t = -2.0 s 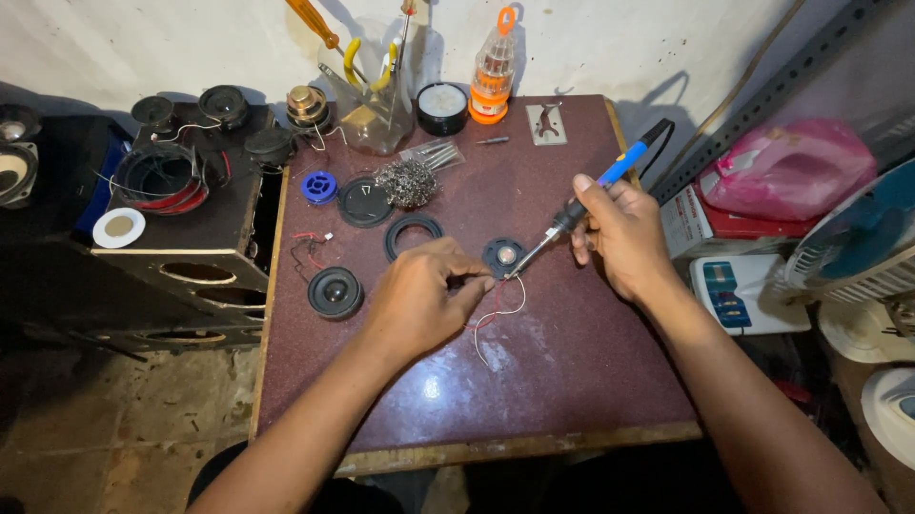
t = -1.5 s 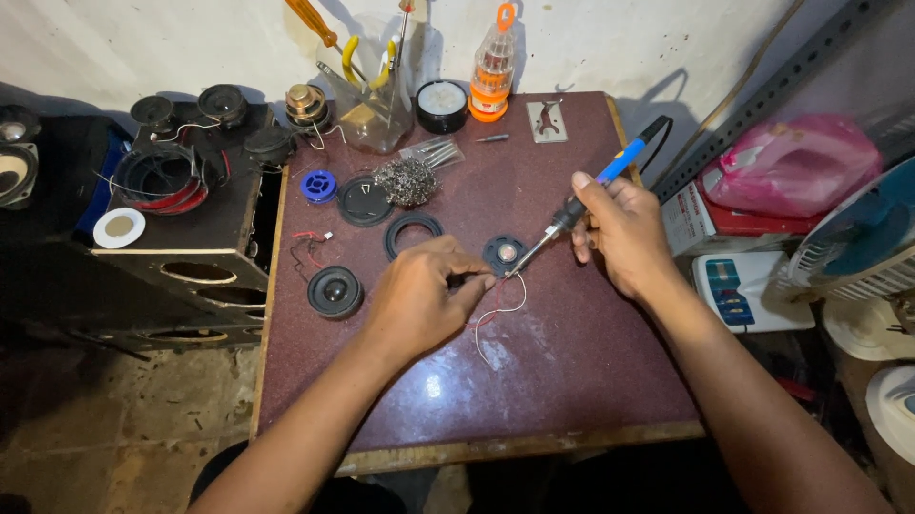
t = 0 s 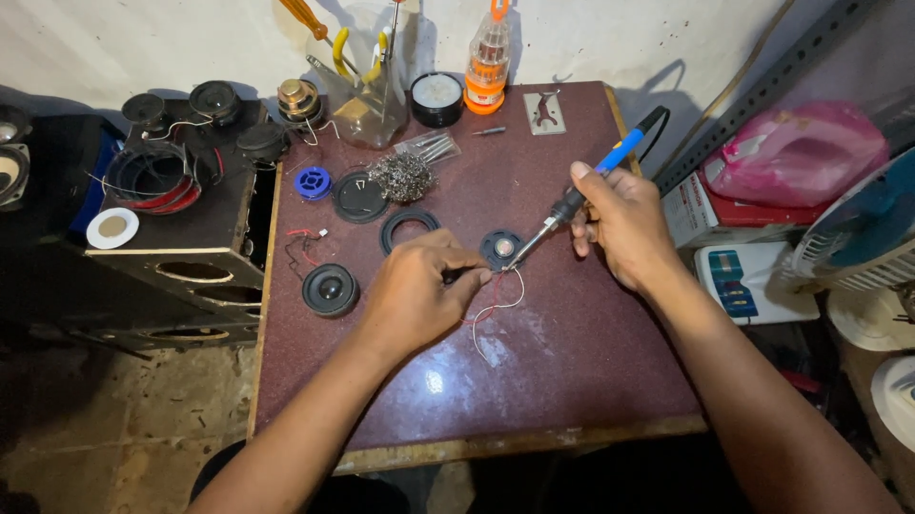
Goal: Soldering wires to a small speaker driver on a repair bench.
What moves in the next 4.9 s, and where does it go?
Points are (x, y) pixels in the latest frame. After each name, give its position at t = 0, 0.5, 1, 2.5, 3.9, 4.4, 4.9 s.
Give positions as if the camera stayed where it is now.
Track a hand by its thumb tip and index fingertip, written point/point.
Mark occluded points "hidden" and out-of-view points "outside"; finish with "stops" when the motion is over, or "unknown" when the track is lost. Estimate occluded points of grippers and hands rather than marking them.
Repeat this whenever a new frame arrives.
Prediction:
blue-handled soldering iron: (572, 201) (571, 201) (575, 198) (618, 188) (577, 233) stops
small speaker driver with red and white wires: (502, 247) (502, 247) (502, 247) (507, 250) (511, 289) (516, 283) (521, 283)
left hand: (481, 276)/(488, 267) (481, 275)/(490, 265) (481, 275)/(491, 267) (500, 257)/(506, 230) (503, 312)/(512, 251) (507, 304)/(515, 246) (515, 307)/(519, 239)
right hand: (574, 168)/(575, 191) (572, 168)/(573, 191) (578, 167)/(578, 188) (636, 147)/(613, 177) (560, 277)/(575, 244) (563, 279)/(581, 237) (567, 277)/(588, 234)

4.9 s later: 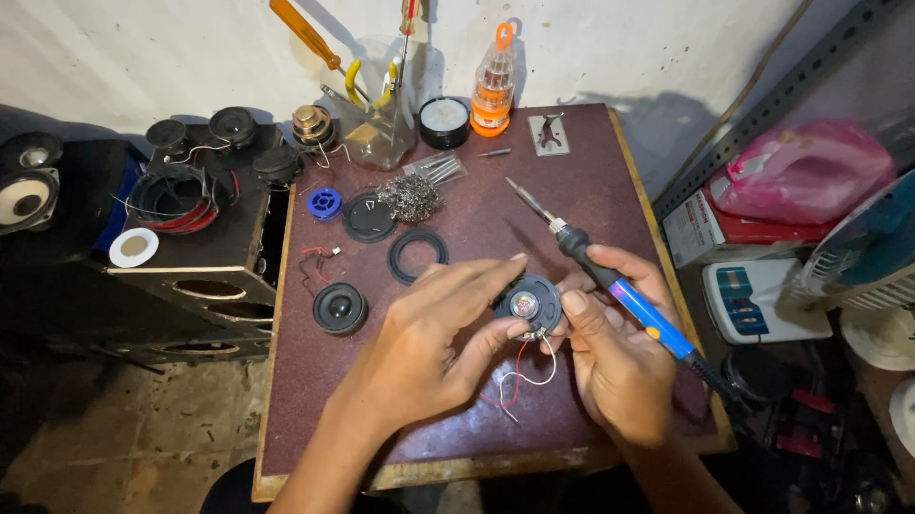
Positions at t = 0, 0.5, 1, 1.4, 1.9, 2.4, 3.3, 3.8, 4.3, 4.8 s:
blue-handled soldering iron: (585, 254) (579, 254) (582, 251) (584, 250) (586, 250) (598, 244) (657, 222) stops
small speaker driver with red and white wires: (526, 304) (521, 307) (524, 306) (523, 304) (525, 306) (508, 304) (501, 312) stops
short piece of solder wire: hidden hidden hidden hidden hidden hidden (458, 270) (472, 258) (486, 247) (503, 287)
left hand: (520, 329)/(524, 263) (521, 330)/(514, 257) (528, 330)/(518, 259) (531, 331)/(522, 262) (538, 338)/(526, 267) (518, 314)/(499, 256) (449, 294)/(444, 301) (432, 286)/(441, 280) (480, 264)/(462, 263) (506, 341)/(510, 282)
right hand: (571, 298)/(591, 256) (562, 299)/(583, 254) (565, 297)/(588, 253) (567, 295)/(587, 250) (565, 296)/(588, 251) (576, 281)/(599, 239) (668, 248)/(666, 210) (666, 245)/(659, 208) stops

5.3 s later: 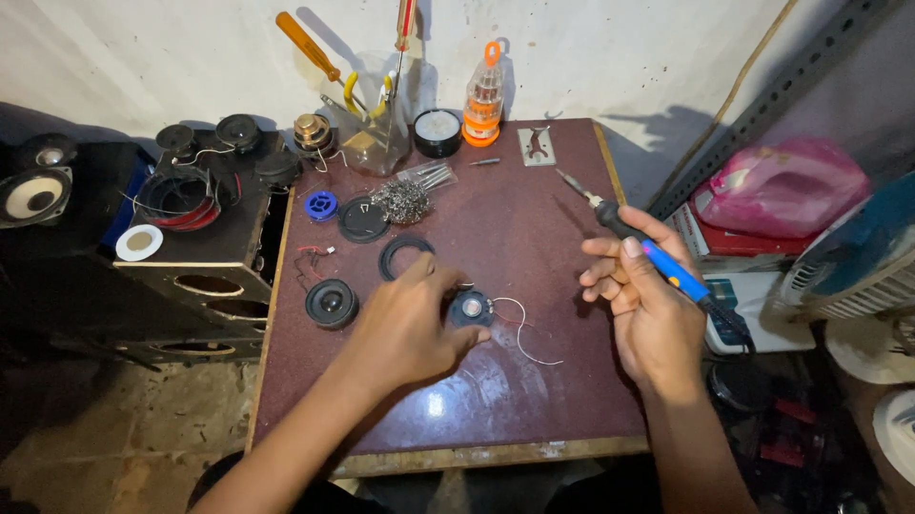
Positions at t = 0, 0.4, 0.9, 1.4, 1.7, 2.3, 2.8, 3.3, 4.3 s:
blue-handled soldering iron: (618, 223) (621, 220) (624, 250) (609, 300) (623, 267) (574, 241) (585, 260) (593, 298) (596, 313)
short piece of solder wire: (465, 284) (465, 278) (476, 290) (475, 296) hidden hidden hidden (471, 281) (477, 299)
left hand: (484, 336)/(462, 289) (447, 276)/(450, 295) (463, 289)/(466, 286) (468, 302)/(457, 299) (488, 307)/(486, 298) (596, 257)/(605, 254) (604, 281)/(618, 278) (452, 282)/(453, 286) (463, 301)/(460, 300)
right hand: (627, 243)/(622, 213) (640, 241)/(635, 204) (648, 242)/(621, 245) (623, 289)/(610, 290) (649, 281)/(626, 254) (597, 304)/(575, 272) (624, 303)/(625, 263) (616, 322)/(611, 288) (641, 329)/(602, 302)

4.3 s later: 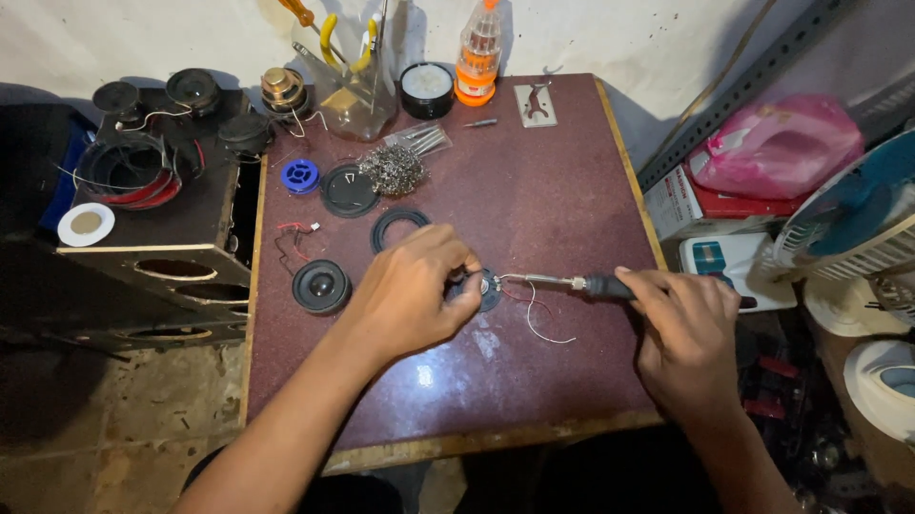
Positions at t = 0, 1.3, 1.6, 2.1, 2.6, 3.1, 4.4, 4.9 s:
blue-handled soldering iron: (612, 287) (604, 291) (603, 297) (608, 293) (604, 299) stops
left hand: (470, 280)/(467, 278) (470, 281)/(470, 275) (475, 281)/(471, 274) (480, 288)/(470, 288) (483, 299)/(475, 290) stops
right hand: (659, 302)/(619, 275) (659, 315)/(614, 277) (664, 322)/(615, 283) (654, 329)/(619, 284) (653, 317)/(616, 286) stops

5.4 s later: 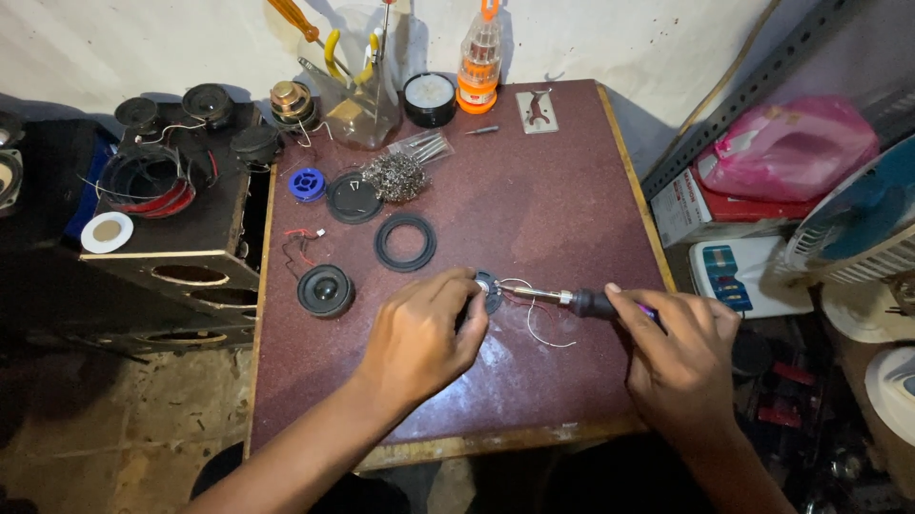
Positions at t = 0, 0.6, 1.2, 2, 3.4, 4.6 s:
blue-handled soldering iron: (598, 303) (594, 304) (599, 302) (606, 300) (615, 295) (632, 250)
left hand: (480, 299)/(474, 291) (481, 300)/(475, 289) (478, 304)/(474, 294) (474, 292)/(470, 285) (491, 322)/(473, 278) (488, 321)/(473, 272)
right hand: (653, 319)/(607, 291) (650, 317)/(606, 291) (647, 317)/(610, 291) (659, 318)/(616, 288) (645, 313)/(628, 283) (656, 279)/(644, 240)

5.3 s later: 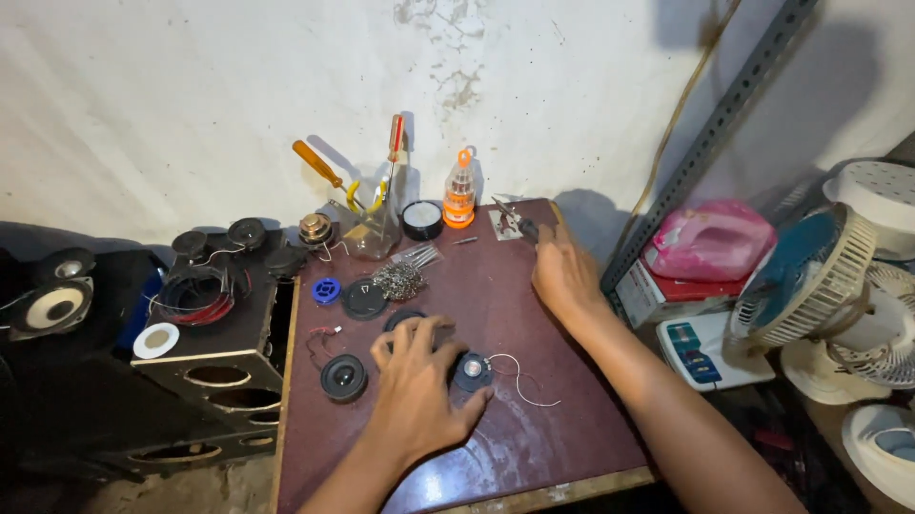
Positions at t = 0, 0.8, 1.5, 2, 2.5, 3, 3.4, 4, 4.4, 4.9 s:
small speaker driver with red and white wires: (472, 371) (459, 359) (455, 347) (454, 346) (476, 369) (507, 354) (495, 340) (504, 337) (506, 336) (512, 351)
black plastic ring: (407, 328) (407, 328) (407, 328) (407, 328) (407, 328) (407, 328) (407, 328) (407, 330) (436, 332) (431, 352)
left hand: (492, 395)/(467, 354) (476, 375)/(453, 341) (467, 360)/(445, 325) (464, 362)/(447, 322) (487, 383)/(477, 343) (473, 378)/(463, 336) (360, 327)/(366, 305) (412, 361)/(399, 347) (442, 360)/(444, 359) (417, 342)/(446, 351)
right hand: (548, 253)/(543, 234) (537, 275)/(538, 256) (512, 350)/(507, 337) (517, 336)/(515, 329) (515, 351)/(509, 331) (524, 351)/(521, 343) (500, 363)/(501, 348) (500, 361)/(512, 316) (500, 362)/(512, 316) (505, 382)/(511, 322)

